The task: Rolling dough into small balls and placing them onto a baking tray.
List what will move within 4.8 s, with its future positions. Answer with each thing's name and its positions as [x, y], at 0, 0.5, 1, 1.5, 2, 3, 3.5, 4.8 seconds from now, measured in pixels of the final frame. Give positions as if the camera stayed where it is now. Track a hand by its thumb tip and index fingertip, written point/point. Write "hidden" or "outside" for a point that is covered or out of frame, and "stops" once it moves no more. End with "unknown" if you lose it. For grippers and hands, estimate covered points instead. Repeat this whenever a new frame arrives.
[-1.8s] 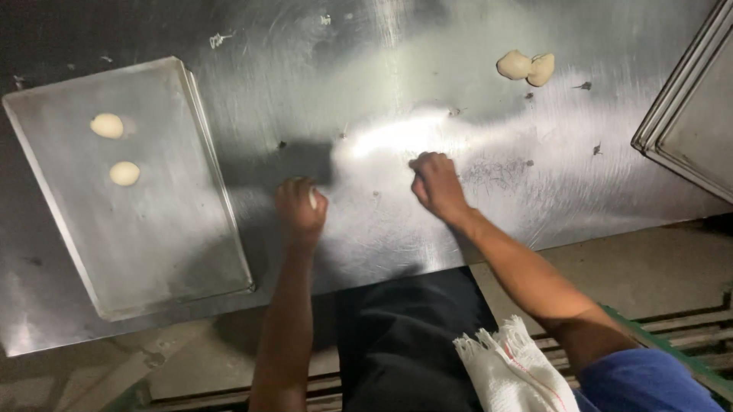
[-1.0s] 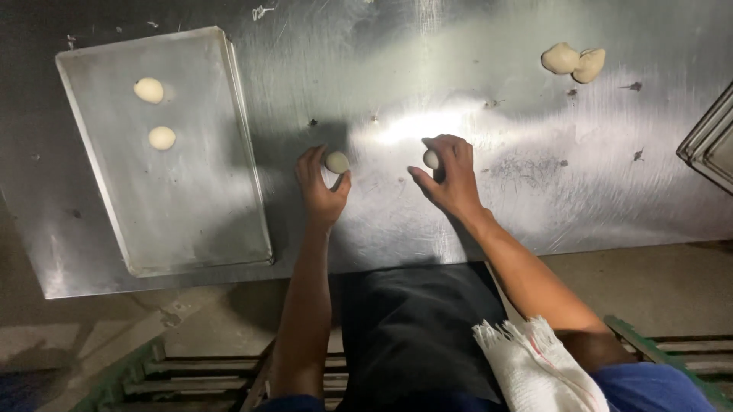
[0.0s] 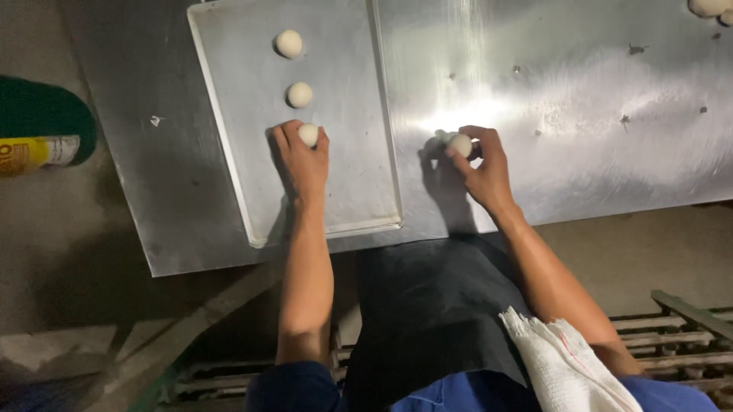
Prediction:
small dough ball: [459, 145] [383, 166] [309, 180] [319, 180] [311, 178] stops
small dough ball: [708, 5] hidden hidden hidden hidden [537, 137] hidden hidden
small dough ball: [727, 15] hidden hidden hidden hidden [675, 98] [646, 101] hidden
left hand: [322, 129]/[300, 124] [319, 142]/[298, 131] [291, 199]/[272, 182] [328, 184]/[313, 172] [379, 183]/[362, 161] [606, 133]/[590, 126] [546, 91]/[538, 85] [509, 129]/[511, 117]
right hand: [452, 148]/[464, 131] [372, 178]/[378, 156] [300, 197]/[307, 176] [504, 147]/[511, 140] [694, 92]/[717, 69] [679, 107]/[677, 89] [647, 94]/[669, 77] [668, 123]/[677, 115]

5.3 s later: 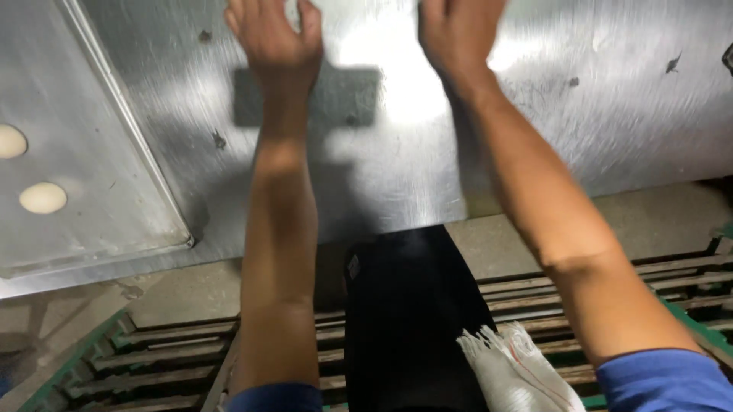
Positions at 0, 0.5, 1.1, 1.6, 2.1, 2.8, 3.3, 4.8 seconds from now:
left hand: outside [350, 68]/[345, 50] [252, 98]/[241, 81] unknown

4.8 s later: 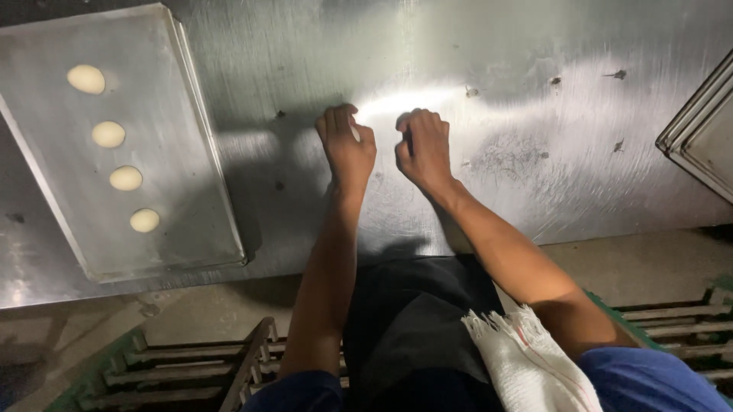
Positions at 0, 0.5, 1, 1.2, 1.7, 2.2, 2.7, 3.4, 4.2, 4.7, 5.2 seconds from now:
small dough ball: [355, 133] [297, 175] [341, 149] [339, 154] [307, 192] [310, 179] [310, 176] [205, 217] [34, 95] [37, 87] [41, 92]
small dough ball: hidden hidden hidden hidden hidden [427, 161] [430, 161] [373, 170] [134, 68] [138, 67] [141, 69]
left hand: [357, 126]/[354, 113] [303, 167]/[297, 154] [344, 142]/[337, 126] [347, 152]/[339, 134] [311, 188]/[304, 174] [326, 176]/[306, 156] [321, 186]/[306, 167] [211, 224]/[182, 217] [38, 105]/outside [35, 96]/outside [94, 205]/[69, 181]
right hand: [409, 143]/[404, 127] [466, 140]/[464, 126] [415, 139]/[410, 126] [415, 142]/[413, 130] [462, 162]/[456, 153] [416, 169]/[417, 156] [426, 181]/[428, 156] [346, 183]/[359, 166] [93, 83]/[67, 47] [82, 82]/[89, 44] outside

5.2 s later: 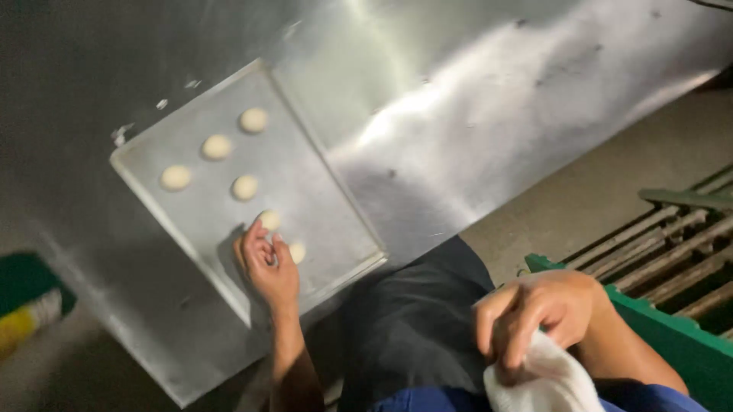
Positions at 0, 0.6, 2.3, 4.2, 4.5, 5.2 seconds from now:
clump of dough pieces: hidden hidden hidden hidden outside [455, 8]
left hand: [277, 238]/[257, 222] [529, 202]/[533, 179] [620, 253]/[602, 235] [582, 178]/[555, 170] [567, 167]/[547, 162] [465, 74]/[443, 52]
right hand: [559, 368]/[521, 370] outside unknown

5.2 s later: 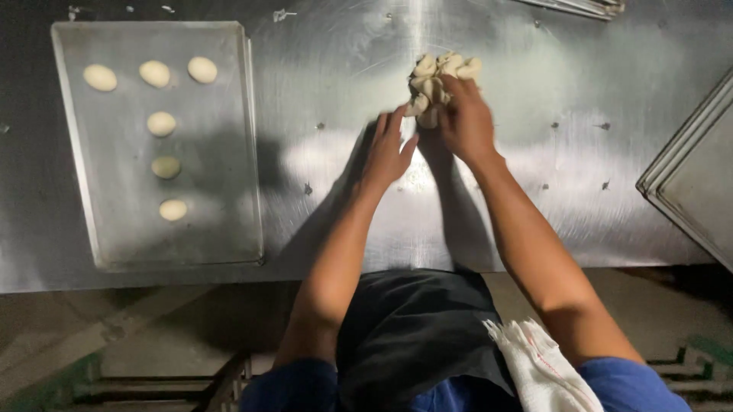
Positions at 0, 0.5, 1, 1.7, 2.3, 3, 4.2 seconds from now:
clump of dough pieces: [441, 84] [463, 81] [460, 102] stops
small dough piece: hidden [369, 105] [359, 127] hidden hidden hidden hidden
small dough piece: hidden [386, 98] [378, 116] hidden hidden hidden hidden
left hand: [412, 141]/[403, 112] [364, 106]/[362, 107] [369, 132]/[356, 117] [381, 182]/[373, 178] [371, 246]/[372, 237] [397, 155]/[394, 151] [350, 147]/[350, 139]
right hand: [450, 106]/[450, 83] [503, 86]/[502, 84] [384, 127]/[384, 101] [466, 186]/[476, 180] [467, 242]/[470, 231] [474, 176]/[478, 168] [485, 166]/[485, 155]

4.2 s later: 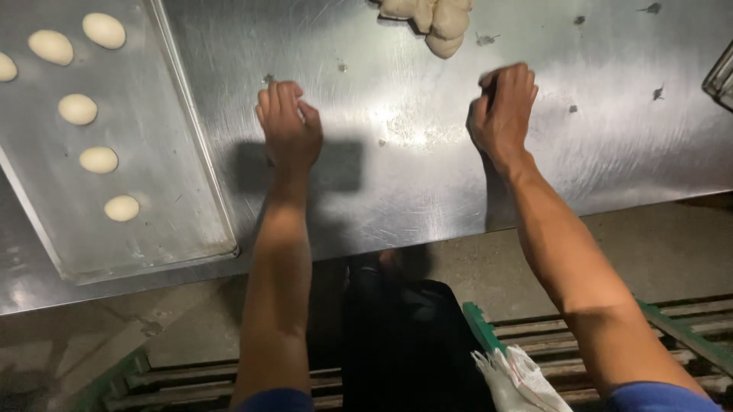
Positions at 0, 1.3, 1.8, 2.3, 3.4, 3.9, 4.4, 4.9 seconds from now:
small dough piece: hidden hidden hidden hidden hidden [285, 134] [338, 114] [316, 164]
left hand: [304, 104]/[302, 94] [303, 131]/[297, 120] [379, 137]/[377, 125] [316, 185]/[310, 173] [351, 159]/[352, 143] [289, 124]/[285, 111] [347, 106]/[344, 85] [317, 155]/[317, 141]
right hand: [487, 100]/[485, 84] [490, 124]/[488, 110] [422, 137]/[421, 123] [470, 176]/[471, 164] [411, 166]/[409, 150] [471, 130]/[471, 120] [436, 112]/[433, 99] [454, 161]/[446, 143]

